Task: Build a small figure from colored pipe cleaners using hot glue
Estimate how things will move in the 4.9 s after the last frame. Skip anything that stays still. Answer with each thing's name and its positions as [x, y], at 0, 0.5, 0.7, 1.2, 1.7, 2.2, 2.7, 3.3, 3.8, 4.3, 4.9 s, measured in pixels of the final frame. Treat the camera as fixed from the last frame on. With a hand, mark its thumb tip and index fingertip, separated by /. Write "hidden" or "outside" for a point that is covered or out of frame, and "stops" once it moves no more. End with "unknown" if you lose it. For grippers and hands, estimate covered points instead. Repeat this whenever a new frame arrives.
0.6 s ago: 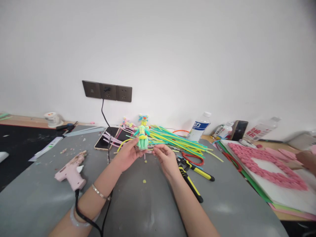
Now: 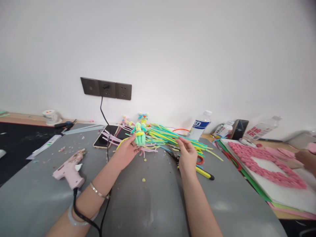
pink hot glue gun: [69, 169] [69, 169] [69, 169] [66, 167] [152, 140] [165, 156] stops
left hand: [137, 135]/[139, 134] [141, 137]/[139, 135] stops
right hand: [177, 139]/[178, 138] [167, 145]/[163, 143] [122, 166]/[114, 164] [66, 184]/[79, 152] [151, 151]/[139, 150] [166, 162]/[153, 161] [166, 163]/[153, 161] [165, 164]/[154, 164] [164, 165]/[153, 164] [165, 165]/[152, 162] [167, 164]/[153, 160]

